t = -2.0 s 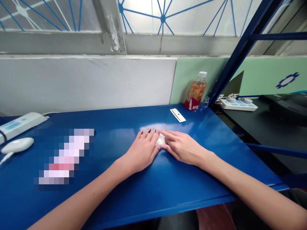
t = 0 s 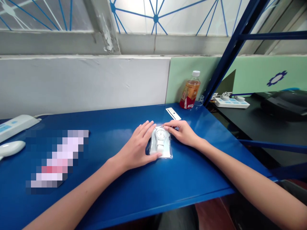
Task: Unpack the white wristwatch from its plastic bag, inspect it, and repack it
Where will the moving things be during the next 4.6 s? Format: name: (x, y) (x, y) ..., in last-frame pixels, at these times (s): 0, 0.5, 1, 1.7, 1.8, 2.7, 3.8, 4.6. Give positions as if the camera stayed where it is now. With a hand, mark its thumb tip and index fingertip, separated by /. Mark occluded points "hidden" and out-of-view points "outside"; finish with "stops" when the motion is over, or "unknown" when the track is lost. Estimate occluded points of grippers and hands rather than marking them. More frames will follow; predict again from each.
clear plastic bag with white label: (161, 142) (159, 143) (159, 144) (159, 143) (159, 143) (157, 141) (155, 138) (154, 138)
right hand: (165, 128)/(161, 128) (169, 157)/(160, 127) (168, 158)/(160, 127) (168, 159)/(159, 126) (167, 158)/(159, 126) (164, 143)/(161, 128) (167, 147)/(160, 129) (168, 147)/(161, 126)

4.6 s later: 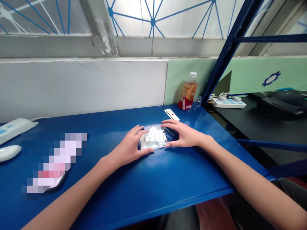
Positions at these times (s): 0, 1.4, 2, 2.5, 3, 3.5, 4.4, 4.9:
white wristwatch: (156, 137) (156, 132) hidden hidden hidden hidden hidden (164, 135)
left hand: (153, 150)/(149, 131) (152, 141)/(155, 131) (154, 144)/(153, 127) (152, 149)/(153, 131) (153, 150)/(152, 131) (151, 149)/(152, 132) (157, 148)/(152, 134) (154, 146)/(151, 133)
right hand: (167, 148)/(160, 127) (166, 144)/(158, 133) (165, 128)/(164, 130) (165, 144)/(158, 128) (162, 142)/(160, 134) (173, 134)/(159, 136) (168, 143)/(162, 136) (169, 138)/(164, 134)

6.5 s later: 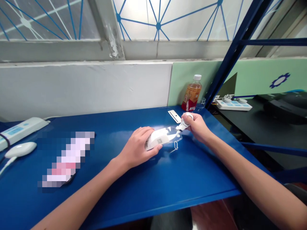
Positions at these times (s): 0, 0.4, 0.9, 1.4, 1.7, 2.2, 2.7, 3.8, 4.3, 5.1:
white wristwatch: (185, 122) (189, 121) (184, 125) (165, 122) (165, 128) (166, 131) (165, 131) (165, 130) (168, 129) (168, 128)
clear plastic bag with white label: (161, 137) (159, 140) (162, 139) (151, 139) stops
left hand: (160, 146)/(158, 134) (161, 149)/(156, 131) (166, 140)/(167, 130) (172, 131)/(178, 135) (167, 132)/(179, 138) (168, 134)/(181, 142) (168, 136)/(181, 142) (168, 135)/(179, 141) (172, 133)/(177, 138) (173, 136)/(179, 139)
right hand: (182, 114)/(184, 123) (194, 103)/(190, 112) (185, 112)/(177, 118) (167, 103)/(158, 106) (167, 111)/(153, 113) (162, 116)/(152, 115) (162, 116)/(151, 117) (166, 114)/(152, 117) (168, 111)/(164, 114) (163, 116)/(156, 110)

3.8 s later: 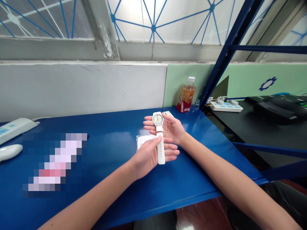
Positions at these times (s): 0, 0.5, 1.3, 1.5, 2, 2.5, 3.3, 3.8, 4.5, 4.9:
white wristwatch: (159, 131) (162, 130) (162, 129) (162, 131) (161, 132) (162, 131) (167, 118) (166, 124) (162, 128) (162, 129)
left hand: (162, 136)/(172, 142) (166, 134)/(171, 139) (167, 137)/(173, 140) (168, 139)/(174, 141) (166, 141)/(174, 145) (165, 140)/(174, 145) (144, 125)/(167, 132) (163, 134)/(169, 133) (169, 138)/(172, 142) (168, 137)/(171, 142)
right hand: (160, 115)/(146, 119) (162, 113)/(158, 115) (157, 117)/(150, 111) (157, 117)/(149, 115) (170, 104)/(147, 119) (165, 113)/(148, 118) (173, 102)/(171, 107) (166, 106)/(158, 114) (161, 124)/(149, 116) (166, 109)/(149, 115)

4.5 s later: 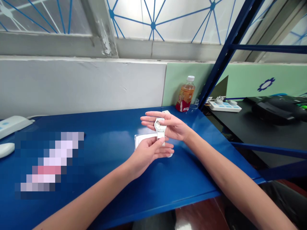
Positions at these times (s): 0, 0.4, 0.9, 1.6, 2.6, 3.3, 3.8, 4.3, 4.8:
white wristwatch: (161, 128) (160, 129) (158, 127) (157, 127) (158, 129) (160, 129) (166, 131) (159, 135) (160, 136)
clear plastic bag with white label: (143, 139) (143, 139) (143, 139) (143, 139) (143, 139) (157, 140) (154, 142) (155, 139) (154, 139)
left hand: (167, 138)/(170, 142) (167, 137)/(169, 142) (165, 134)/(166, 140) (162, 133)/(167, 139) (150, 134)/(154, 125) (158, 144)/(154, 122) (154, 147)/(153, 131) (151, 145)/(152, 132) (152, 145)/(152, 134)
right hand: (159, 123)/(148, 115) (164, 109)/(147, 114) (171, 102)/(149, 111) (169, 104)/(148, 115) (161, 127)/(160, 127) (164, 127)/(163, 125) (172, 125)/(169, 126) (164, 132)/(165, 133) (165, 130)/(163, 133)

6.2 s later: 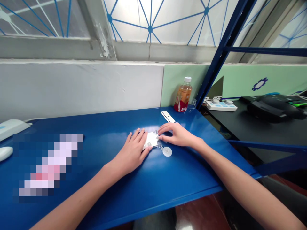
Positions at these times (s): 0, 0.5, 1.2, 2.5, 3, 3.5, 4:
right hand: (159, 139)/(157, 137) (160, 145)/(155, 139) (159, 143)/(157, 140) (155, 145)/(152, 135) (154, 145)/(152, 134) (154, 143)/(152, 136) (162, 140)/(152, 139)

